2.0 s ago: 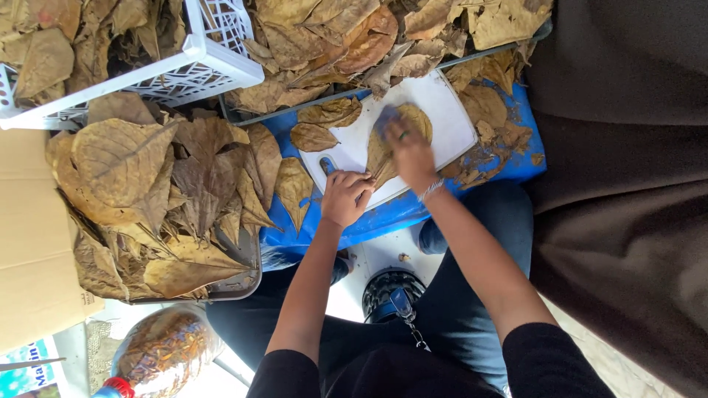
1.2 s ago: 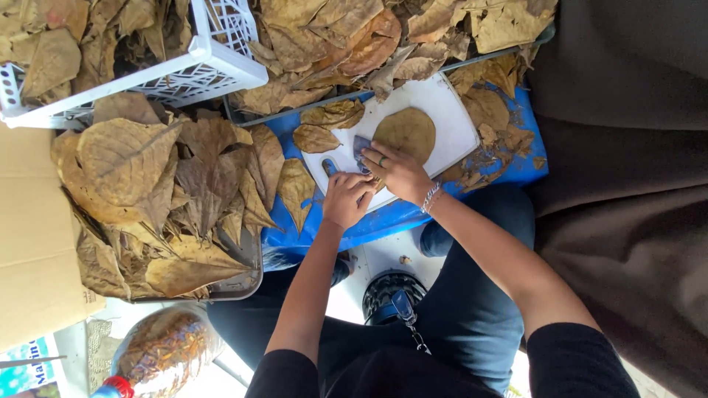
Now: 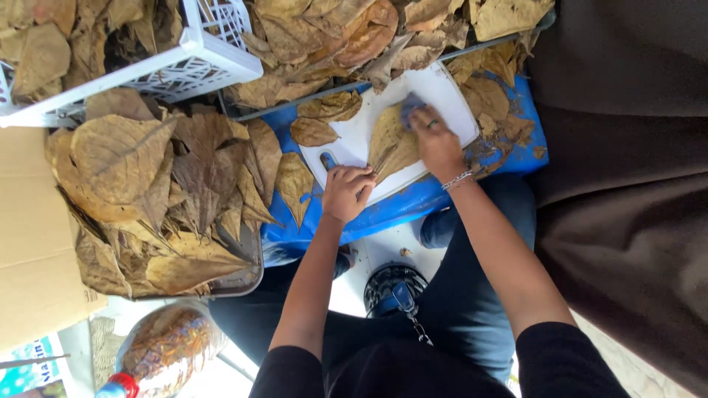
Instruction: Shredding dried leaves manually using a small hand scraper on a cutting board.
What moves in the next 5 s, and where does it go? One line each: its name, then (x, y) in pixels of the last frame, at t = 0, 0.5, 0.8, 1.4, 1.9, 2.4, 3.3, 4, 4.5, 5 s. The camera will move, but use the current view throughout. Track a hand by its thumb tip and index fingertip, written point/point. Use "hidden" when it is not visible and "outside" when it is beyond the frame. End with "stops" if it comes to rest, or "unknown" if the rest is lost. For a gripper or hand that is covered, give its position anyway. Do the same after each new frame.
small blue-gray cloth scrubber: (412, 111) (419, 110) (372, 157) (393, 130) (424, 154) (442, 154) (433, 156) (422, 158) (426, 154) (424, 150)
broad oval tan dried leaf: (396, 139) (397, 135) (400, 134) (398, 135) (399, 137) (397, 150) (128, 157) (140, 173) stops
left hand: (374, 182)/(371, 188) (375, 181)/(370, 187) (373, 181)/(370, 188) (373, 182)/(372, 186) (381, 186)/(374, 183) (358, 188)/(363, 188) (142, 220)/(133, 222) (212, 183)/(195, 174) (323, 1)/outside outside
right hand: (418, 132)/(408, 122) (420, 134)/(415, 120) (385, 169)/(374, 162) (403, 148)/(392, 140) (429, 172)/(425, 158) (455, 160)/(454, 140) (445, 159)/(444, 140) (435, 162)/(432, 143) (430, 163)/(429, 149) (428, 160)/(427, 148)

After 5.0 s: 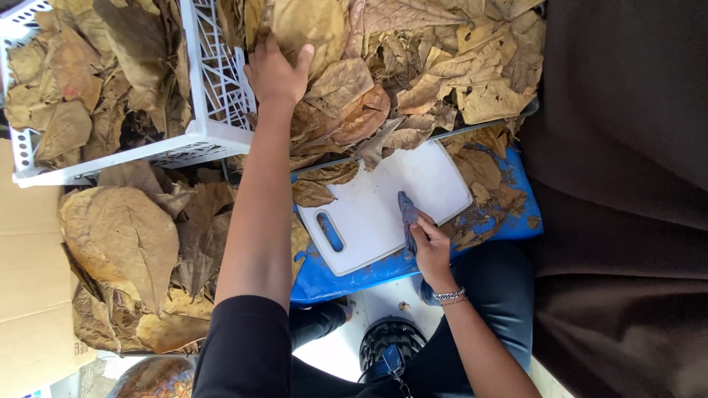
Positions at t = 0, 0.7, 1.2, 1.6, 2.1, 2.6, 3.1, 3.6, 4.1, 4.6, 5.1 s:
small blue-gray cloth scrubber: (408, 218) (409, 219) (408, 216) (413, 218) (457, 210) (379, 226) (386, 213) (372, 223) (361, 227) (365, 220) (366, 217)
yellowish teardrop dried leaf: (309, 27) (324, 33) (319, 26) (358, 104) (404, 197) (392, 236) (378, 232) (398, 212) stops
left hand: (307, 53)/(273, 38) (292, 23)/(285, 23) outside unknown
right hand: (412, 229)/(412, 215) (412, 228)/(411, 213) (413, 226)/(413, 211) (420, 221)/(418, 205) (463, 219)/(468, 200) (389, 244)/(378, 228) (390, 235)/(379, 220) (377, 242)/(369, 225) (375, 241)/(361, 228) (368, 238)/(357, 226) (360, 239)/(359, 222)

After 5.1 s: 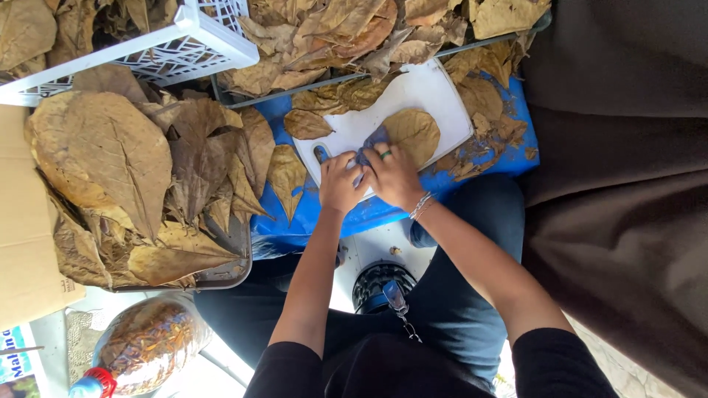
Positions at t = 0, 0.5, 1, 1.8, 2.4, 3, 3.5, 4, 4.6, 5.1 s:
small blue-gray cloth scrubber: (375, 143) (376, 158) (378, 156) (383, 150) (376, 160) (382, 146) (382, 139) (384, 133) (409, 121) (406, 129)
right hand: (368, 166)/(367, 149) (377, 180)/(367, 156) (378, 159)/(376, 145) (383, 151)/(385, 141) (380, 156)/(381, 146) (385, 145)/(390, 131) (380, 134)/(388, 120) (383, 128)/(388, 113) (407, 122)/(418, 109) (408, 125)/(418, 113)

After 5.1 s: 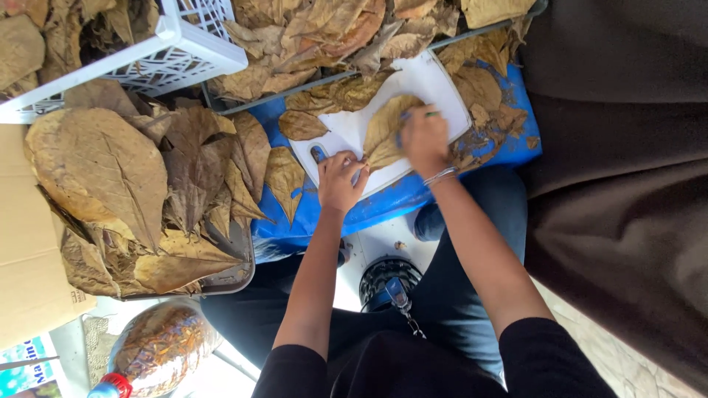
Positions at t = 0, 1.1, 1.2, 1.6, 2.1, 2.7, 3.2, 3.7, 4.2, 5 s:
small blue-gray cloth scrubber: (405, 125) (473, 134) (468, 135) (450, 138) (429, 142) (404, 123) (404, 120) (408, 108) (401, 113) (390, 122)
yellowish teardrop dried leaf: (395, 130) (399, 148) (395, 131) (388, 138) (386, 132) (390, 139) (392, 139) (390, 139) (391, 137) (398, 131)
left hand: (367, 168)/(363, 169) (356, 157)/(365, 166) (364, 160)/(360, 162) (375, 175)/(359, 159) (361, 163)/(364, 173) (374, 175)/(361, 181) stops
right hand: (407, 121)/(417, 108) (490, 122)/(481, 138) (483, 122)/(476, 138) (464, 127)/(461, 134) (436, 134)/(433, 130) (401, 126)/(403, 115) (400, 123)/(404, 110) (396, 128)/(392, 108) (396, 123)/(396, 108) (382, 127)/(386, 125)

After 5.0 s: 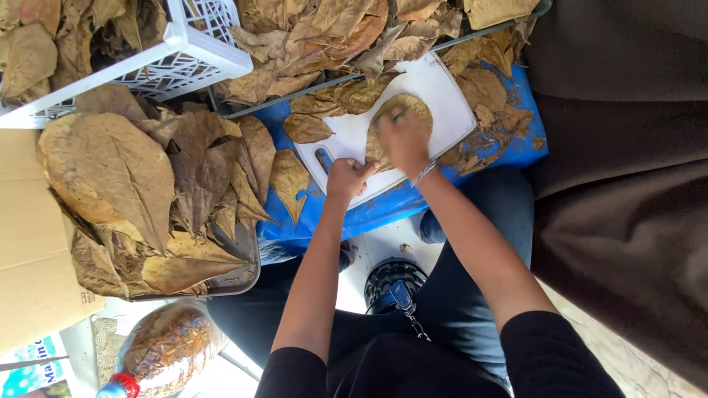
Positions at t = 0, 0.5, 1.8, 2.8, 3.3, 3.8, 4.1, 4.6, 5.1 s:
small blue-gray cloth scrubber: (392, 119) (382, 129) (379, 147) (429, 131) (404, 148) stops
yellowish teardrop dried leaf: (399, 128) (399, 128) (399, 127) (372, 153) (90, 202) (57, 203) (32, 163) (64, 158) (84, 171)
left hand: (376, 169)/(366, 179) (377, 167)/(367, 178) (372, 165)/(366, 177) (351, 192)/(347, 211) (128, 276)/(152, 279) (123, 212)/(131, 212) (126, 199)/(138, 213) (115, 187)/(104, 204) (203, 185)/(191, 188)
right hand: (384, 125)/(387, 123) (387, 141)/(381, 122) (376, 150)/(385, 132) (439, 116)/(435, 134) (403, 138)/(408, 143) (399, 139)/(404, 139) stops

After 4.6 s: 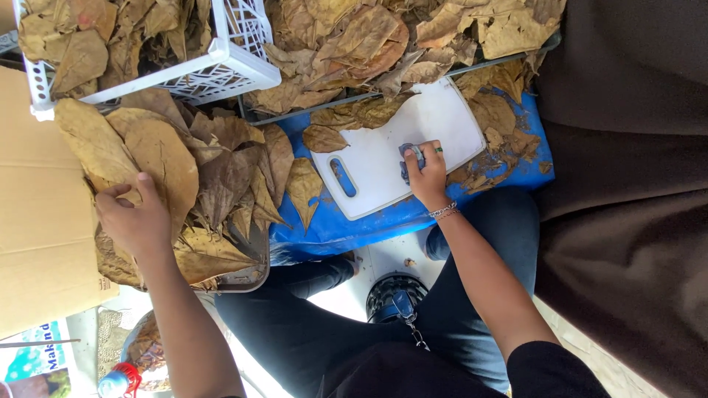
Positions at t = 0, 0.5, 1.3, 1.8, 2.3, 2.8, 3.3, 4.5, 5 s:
small blue-gray cloth scrubber: (412, 160) (411, 158) (414, 156) (415, 155) (443, 142) (393, 172) (403, 166) (407, 165) (416, 149)
yellowish teardrop dried leaf: (98, 147) (115, 162) stops
small yellow-brown dried leaf: hidden outside outside outside (384, 53) (401, 171) (398, 177) (400, 175) (402, 169)
left hand: (142, 177)/(130, 192) (227, 179)/(216, 182) (352, 26)/(320, 20) (323, 4)/(317, 12) (351, 77)/(352, 89) (380, 183)/(373, 172) (388, 186)/(383, 179) (393, 191)/(384, 168) (397, 191)/(385, 166)
right hand: (407, 152)/(412, 153) (407, 148)/(413, 152) (409, 150)/(416, 148) (410, 149)/(417, 147) (443, 131)/(444, 140) (397, 170)/(400, 160) (402, 171)/(404, 163) (405, 174)/(398, 157) (412, 161)/(404, 149)

